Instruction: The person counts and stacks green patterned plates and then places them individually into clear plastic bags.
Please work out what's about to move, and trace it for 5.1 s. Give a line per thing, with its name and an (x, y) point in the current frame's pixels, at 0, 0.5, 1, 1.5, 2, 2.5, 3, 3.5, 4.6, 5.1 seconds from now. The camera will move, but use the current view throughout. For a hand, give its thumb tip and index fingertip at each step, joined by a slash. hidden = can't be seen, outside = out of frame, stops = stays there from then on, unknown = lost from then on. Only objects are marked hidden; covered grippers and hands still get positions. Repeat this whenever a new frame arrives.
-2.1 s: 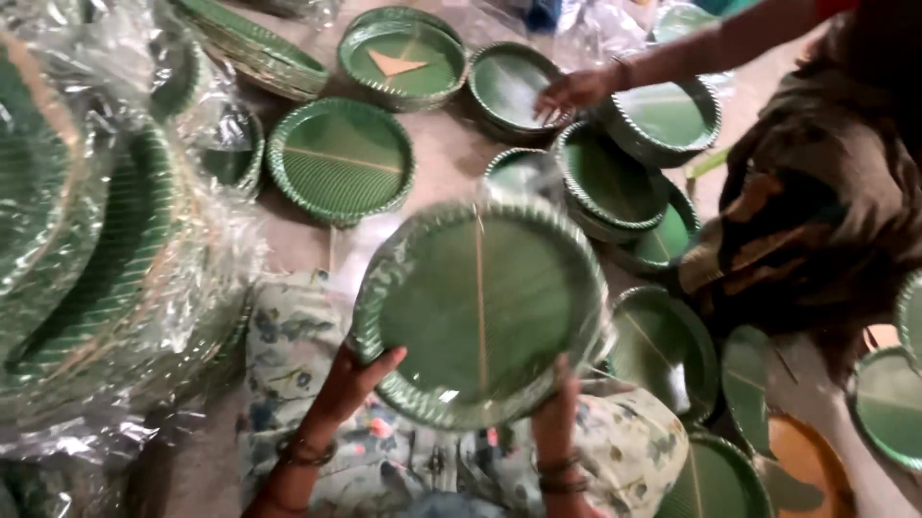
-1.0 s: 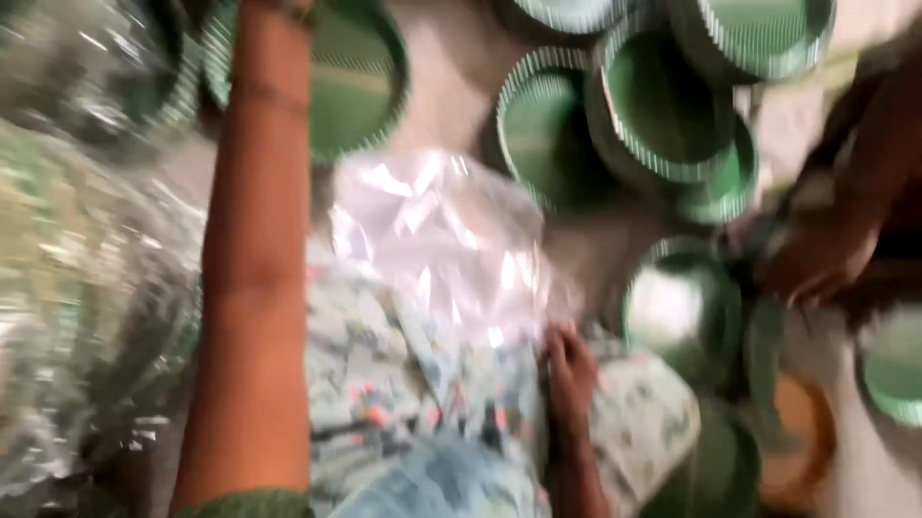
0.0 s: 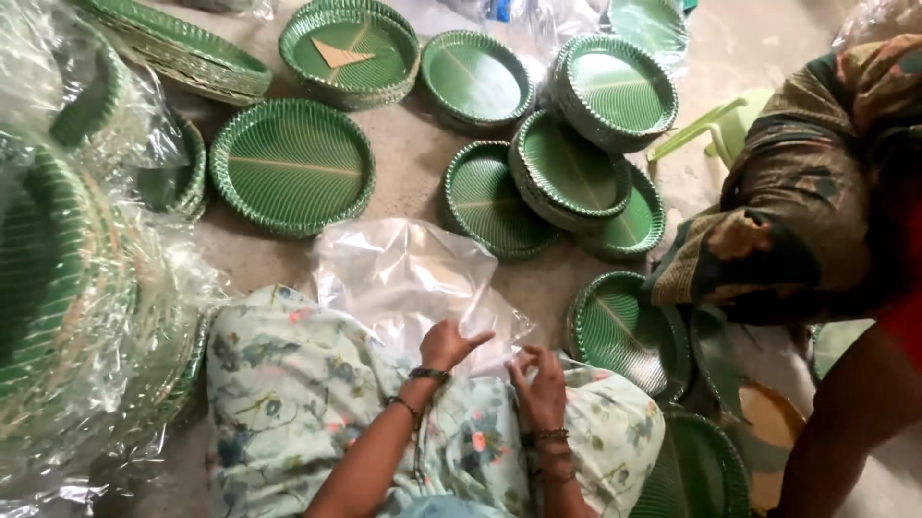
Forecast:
stack of green leaf-patterned plates: (617, 89) (617, 89) (617, 89) (617, 89) (617, 89) (617, 89) (617, 89) (617, 89) (638, 99) (592, 164)
clear plastic bag: (411, 288) (420, 298) (415, 305) (420, 313) (399, 303) (384, 318) (396, 315) (356, 319) (369, 292) (381, 115)
left hand: (486, 337)/(460, 338) (475, 346)/(454, 351) (460, 350)/(460, 353) (431, 329)/(407, 340) (437, 340)/(418, 343) (361, 314)/(355, 310) (376, 309)/(370, 319) (404, 338)/(376, 348) (273, 311)/(270, 310) (406, 238)/(397, 201)
right hand: (508, 366)/(520, 357) (481, 339)/(488, 328) (472, 343)/(469, 340) (498, 339)/(499, 336) (453, 342)/(460, 326) (518, 323)/(519, 312) (539, 353)/(532, 357) (475, 345)/(473, 334) (655, 145)/(636, 160) (637, 222)/(628, 215)

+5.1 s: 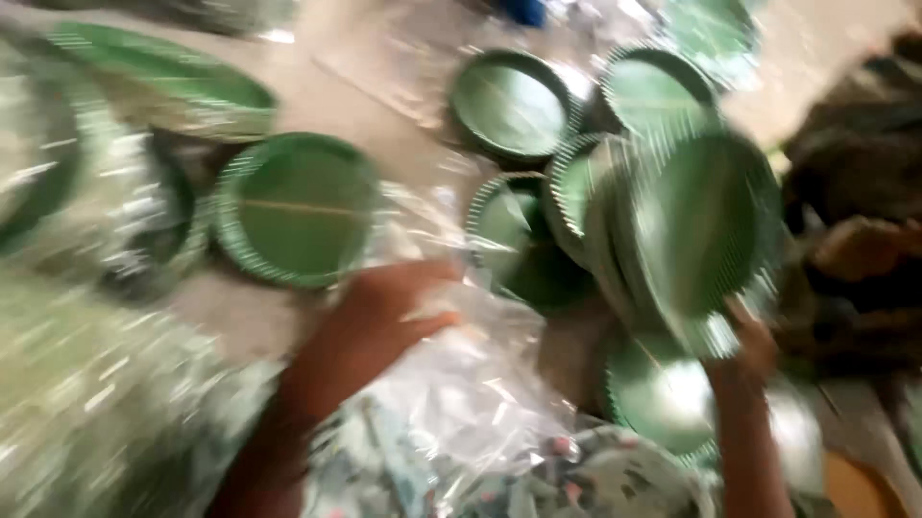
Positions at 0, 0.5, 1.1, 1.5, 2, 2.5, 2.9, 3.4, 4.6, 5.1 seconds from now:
stack of green leaf-patterned plates: (689, 235) (654, 400) outside outside outside outside outside outside (658, 458) (622, 479)
clear plastic bag: (425, 266) (541, 383) (598, 406) (646, 435) (594, 399) (606, 405) (586, 423) (595, 440) (643, 422) (651, 422)
left hand: (453, 318)/(447, 275) (602, 436)/(625, 426) (492, 374)/(499, 355) (612, 434)/(646, 366) (485, 348)/(499, 329) (511, 367)/(505, 378) (514, 453)/(501, 456) (505, 452)/(503, 468) outside (510, 458)/(518, 395)

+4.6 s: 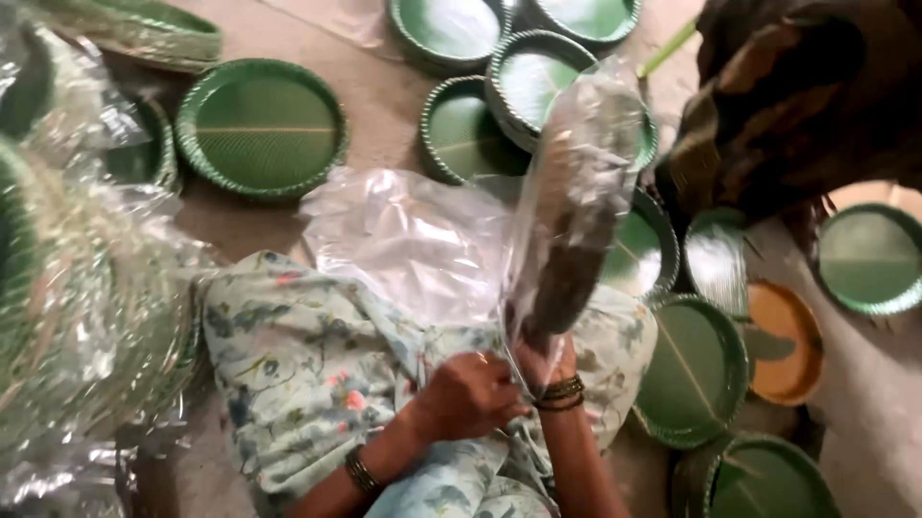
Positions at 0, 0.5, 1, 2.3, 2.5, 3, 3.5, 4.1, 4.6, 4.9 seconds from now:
stack of green leaf-patterned plates: (579, 209) (553, 223) (358, 97) hidden hidden hidden outside hidden hidden hidden
clear plastic bag: (573, 216) (576, 204) (386, 107) hidden hidden hidden outside hidden hidden hidden
clear plastic bag: (403, 245) (403, 245) (403, 245) (496, 301) (477, 271) (477, 255) (439, 282) (325, 311) (297, 303) (365, 349)
left hand: (511, 401)/(501, 385) (474, 277)/(465, 223) (454, 331)/(452, 286) (384, 260)/(392, 250) (327, 254)/(339, 248) (368, 274)/(385, 257) (430, 239)/(421, 244) (242, 377)/(240, 385) (208, 372)/(219, 343) (379, 357)/(308, 315)
right hand: (545, 300)/(534, 291) (513, 294)/(477, 283) (457, 163)/(444, 169) (612, 274)/(605, 257) (620, 233)/(615, 215) (610, 211)/(587, 190) unknown

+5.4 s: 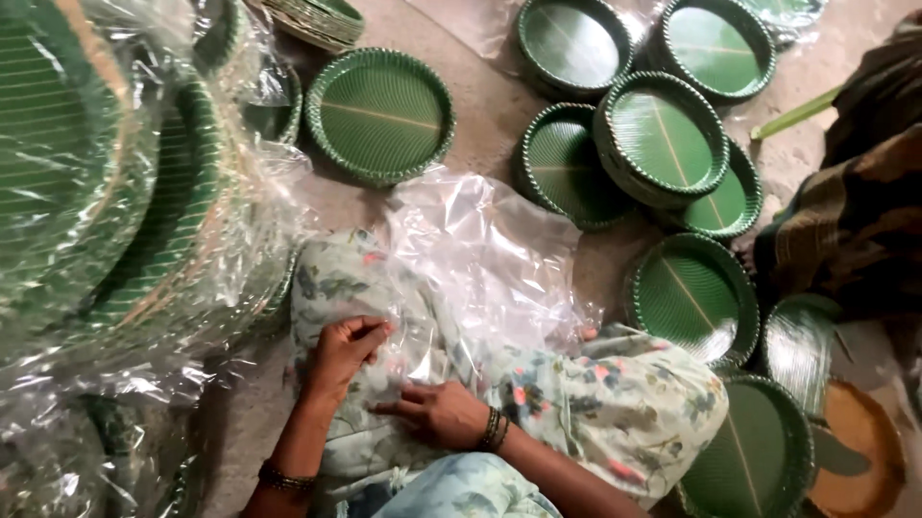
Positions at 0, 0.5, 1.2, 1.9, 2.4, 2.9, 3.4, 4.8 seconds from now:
clear plastic bag: (411, 331) (458, 344) (473, 337) (477, 348) (500, 353) (503, 363) (509, 379) (396, 306)
left hand: (387, 330)/(393, 329) (462, 314)/(451, 300) (461, 286)/(461, 282) (496, 306)/(489, 285) (521, 345)/(519, 294) (518, 341)/(512, 328) (529, 327)/(521, 317) (274, 326)/(281, 315)
right hand: (411, 433)/(375, 405) (493, 299)/(486, 297) (508, 295)/(511, 272) (510, 298)/(513, 266) (524, 305)/(525, 278) (543, 323)/(553, 292) (542, 330)/(553, 294) (466, 284)/(464, 261)

